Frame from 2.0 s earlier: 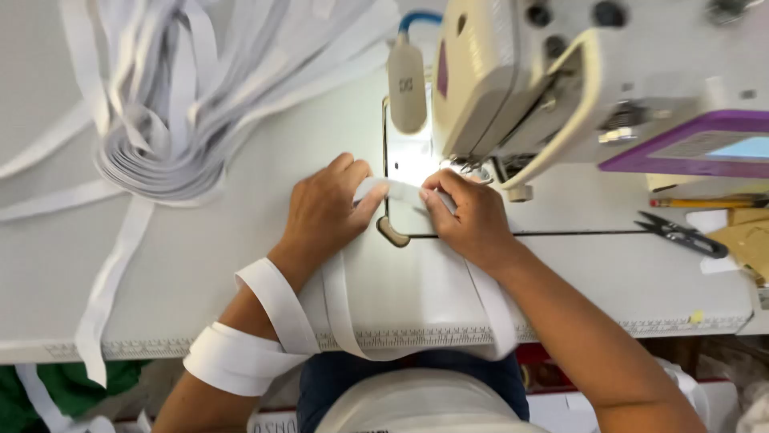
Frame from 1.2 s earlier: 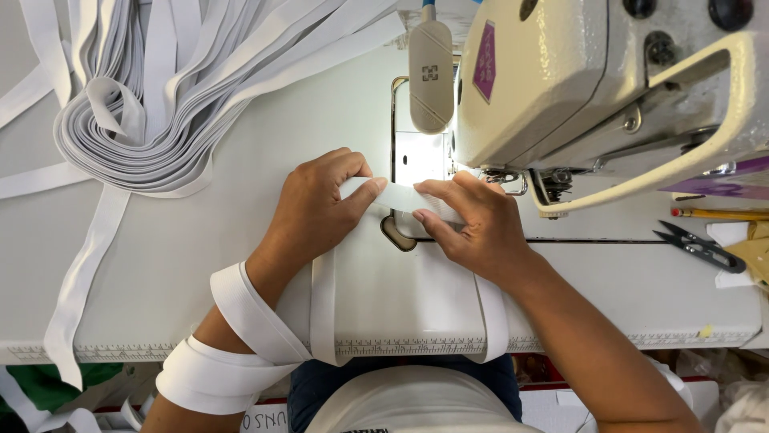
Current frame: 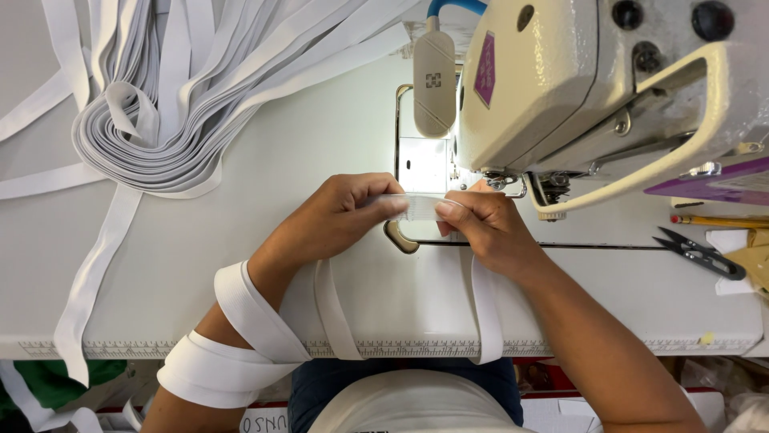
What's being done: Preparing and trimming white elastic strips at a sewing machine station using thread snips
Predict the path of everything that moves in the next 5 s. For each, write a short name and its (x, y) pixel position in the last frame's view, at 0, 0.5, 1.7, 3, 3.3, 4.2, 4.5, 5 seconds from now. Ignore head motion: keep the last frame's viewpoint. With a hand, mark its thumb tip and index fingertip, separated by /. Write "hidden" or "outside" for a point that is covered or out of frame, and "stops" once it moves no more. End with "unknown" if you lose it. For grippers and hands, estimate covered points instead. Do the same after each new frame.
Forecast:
white elastic strip: (421, 206) (413, 207) (407, 216) (121, 217) (248, 181) (257, 178) (260, 176) (285, 201)
bunch of white elastic loops: (234, 343) (236, 342) (228, 364) (172, 357) (238, 322) (297, 303) (288, 309) (257, 333)
left hand: (404, 206)/(403, 225) (389, 207)/(404, 212) (388, 213)/(395, 215) (77, 194)/(62, 217) (161, 132)/(147, 152) (197, 166)/(194, 185) (199, 164)/(199, 184) (215, 177)/(212, 167)
right hand: (439, 201)/(440, 238) (440, 202)/(440, 236) (436, 212)/(425, 220) (390, 305)/(376, 305) (460, 316)/(451, 263) (531, 246)/(521, 234) (512, 261)/(512, 249) (402, 363)/(404, 334)

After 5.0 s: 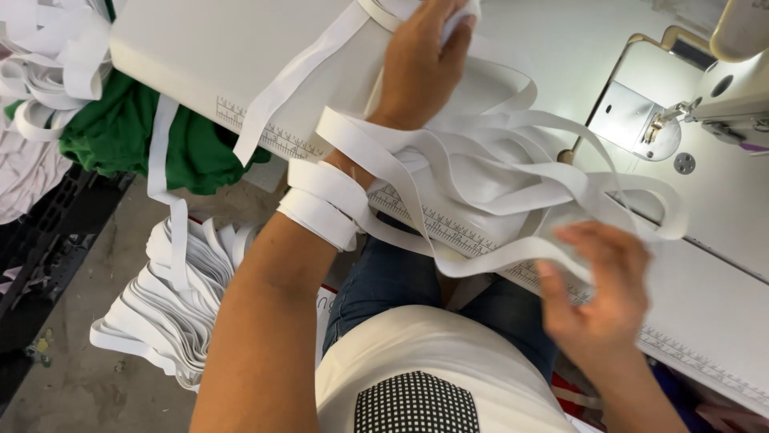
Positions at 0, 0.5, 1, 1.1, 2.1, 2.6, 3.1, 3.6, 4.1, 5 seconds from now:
white elastic strip: (505, 75) (477, 38) (481, 22) (481, 22) (523, 158) (536, 155) (530, 148) (542, 160) (547, 161) (497, 156)
bunch of white elastic loops: (402, 186) (416, 201) (424, 195) (422, 195) (388, 212) (399, 210) (395, 209) (414, 203) (419, 213) (288, 183)
left hand: (466, 21)/(466, 12) (592, 18)/(538, 48) (527, 58)/(516, 77) (526, 59)/(513, 78) (566, 9)/(535, 32) (567, 31)/(531, 48) (568, 29)/(540, 36) (627, 37)/(581, 52) (621, 68)/(597, 82) (559, 87)/(511, 104)
right hand: (546, 259)/(563, 234) (421, 261)/(431, 253) (492, 220)/(475, 267) (495, 219)/(475, 265) (401, 298)/(392, 290) (461, 286)/(460, 260) (494, 277)/(471, 266) (516, 284)/(503, 311) (565, 260)/(520, 272) (515, 329)/(497, 262)

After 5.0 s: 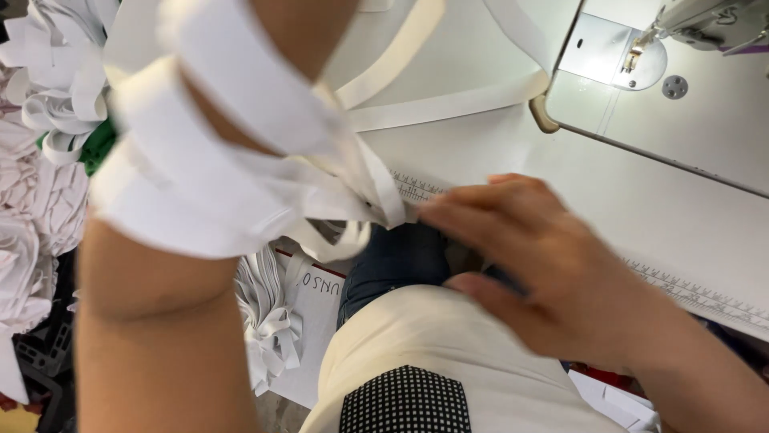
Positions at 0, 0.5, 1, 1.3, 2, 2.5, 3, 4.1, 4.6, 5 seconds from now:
black thread snips: hidden outside outside outside (680, 211) (620, 74) (642, 65) (621, 64) (611, 72) (610, 72)
white elastic strip: (439, 108) (548, 100) (416, 121) (390, 122) (435, 56) (453, 34) (578, 58) (574, 66) (570, 71) (569, 72)
bunch of white elastic loops: (228, 162) (383, 226) (390, 209) (383, 191) (366, 170) (371, 129) (396, 105) (409, 98) (405, 102) (404, 102)
left hand: (491, 24)/(434, 49) outside (580, 94)/(595, 101) (568, 77)/(576, 61) (562, 46)/(577, 30) (560, 48)/(580, 41) (582, 40)/(588, 56) (593, 53)/(599, 73) (584, 58)/(588, 77) (583, 58)/(587, 75)
right hand: (457, 278)/(429, 211) outside outside outside (622, 241)/(627, 200) (586, 63)/(575, 74) (606, 52)/(585, 73) (602, 78)/(618, 96) (592, 87)/(618, 100) (591, 89)/(617, 100)

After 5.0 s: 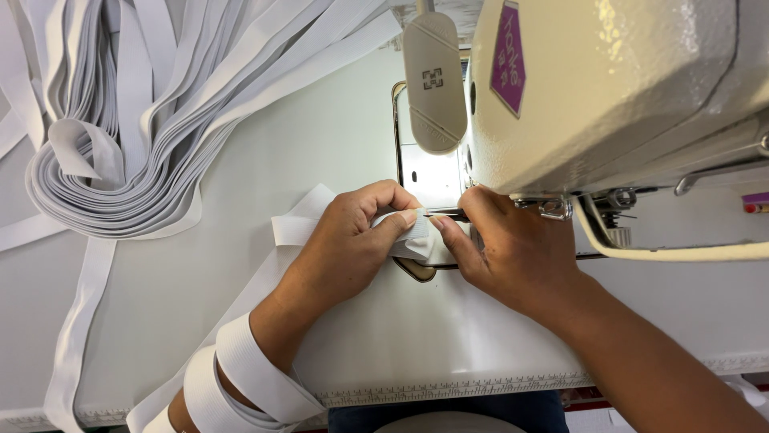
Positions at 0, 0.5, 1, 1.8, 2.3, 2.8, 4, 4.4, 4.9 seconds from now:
black thread snips: (451, 215) (451, 215) (466, 225) (461, 219) (481, 242) (471, 267) (461, 285) (470, 243) (452, 256)
white elastic strip: (411, 235) (410, 235) (398, 186) (414, 203) (431, 240) (434, 241) (426, 234) (421, 212) (421, 199)
bunch of white elastic loops: (243, 380) (241, 381) (242, 383) (240, 387) (240, 400) (241, 409) (245, 405) stops
left hand: (417, 218)/(430, 230) (427, 218)/(438, 230) (397, 183)/(399, 180) (415, 207)/(411, 202) (428, 227)/(438, 233) (431, 235)/(435, 240) (423, 234)/(425, 242) (408, 214)/(413, 220) (404, 210)/(411, 219)
right hand: (444, 220)/(474, 216) (443, 212)/(474, 212) (443, 235)/(451, 245) (439, 231)/(441, 204) (441, 232)/(440, 245) (451, 231)/(440, 225) (454, 239)/(440, 238) (433, 261)/(430, 247) (441, 228)/(431, 271)

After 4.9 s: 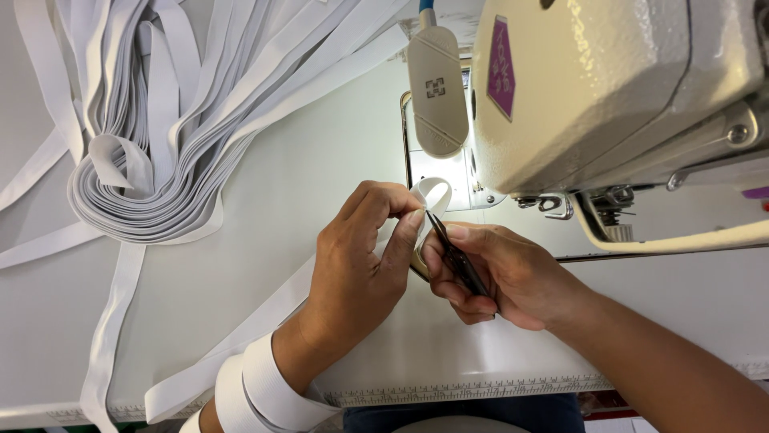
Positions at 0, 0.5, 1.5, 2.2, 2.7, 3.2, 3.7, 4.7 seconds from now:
black thread snips: (458, 257) (458, 257) (463, 259) (493, 244) (488, 249) (469, 244) outside (480, 264)
white elastic strip: (425, 202) (427, 200) (433, 197) (413, 213) (427, 225) (414, 230) (377, 379) (416, 289)
bunch of white elastic loops: (262, 392) (267, 389) (271, 385) (255, 389) (267, 391) (258, 414) outside outside
left hand: (409, 212)/(416, 221) (410, 213)/(417, 219) (415, 213)/(423, 216) (399, 201)/(407, 214) (441, 230)/(413, 192) (407, 206)/(389, 191) (348, 365)/(307, 347) (398, 284)/(406, 244)
right hand: (447, 230)/(438, 272) (446, 232)/(440, 271) (452, 229)/(443, 269) (450, 235)/(447, 208) (443, 238)/(452, 250) (438, 246)/(429, 253) outside (447, 277)/(436, 274)

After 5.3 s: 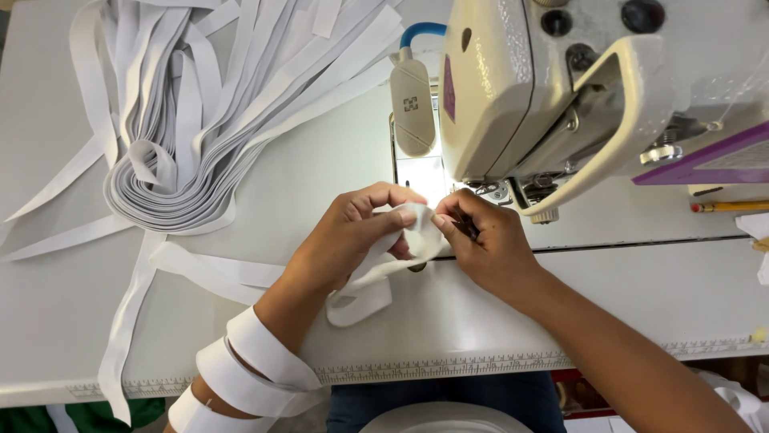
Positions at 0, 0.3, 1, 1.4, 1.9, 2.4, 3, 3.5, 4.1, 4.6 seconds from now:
black thread snips: (465, 226) (455, 226) (443, 216) (444, 216) (441, 219) (444, 219) stops
white elastic strip: (418, 231) (385, 229) (397, 231) (397, 231) (396, 235) (398, 240) stops
bunch of white elastic loops: (243, 370) (256, 353) (263, 349) stops
left hand: (418, 214)/(424, 217) (402, 187)/(409, 193) (417, 206)/(424, 216) (419, 205)/(426, 215) (421, 209)/(428, 220) (422, 215)/(431, 226) stops
right hand: (440, 216)/(440, 224) (434, 227)/(442, 216) (436, 218)/(460, 219) (436, 219)/(459, 221) (435, 221)/(458, 224) (435, 224)/(451, 221) (441, 225)/(456, 225) stops

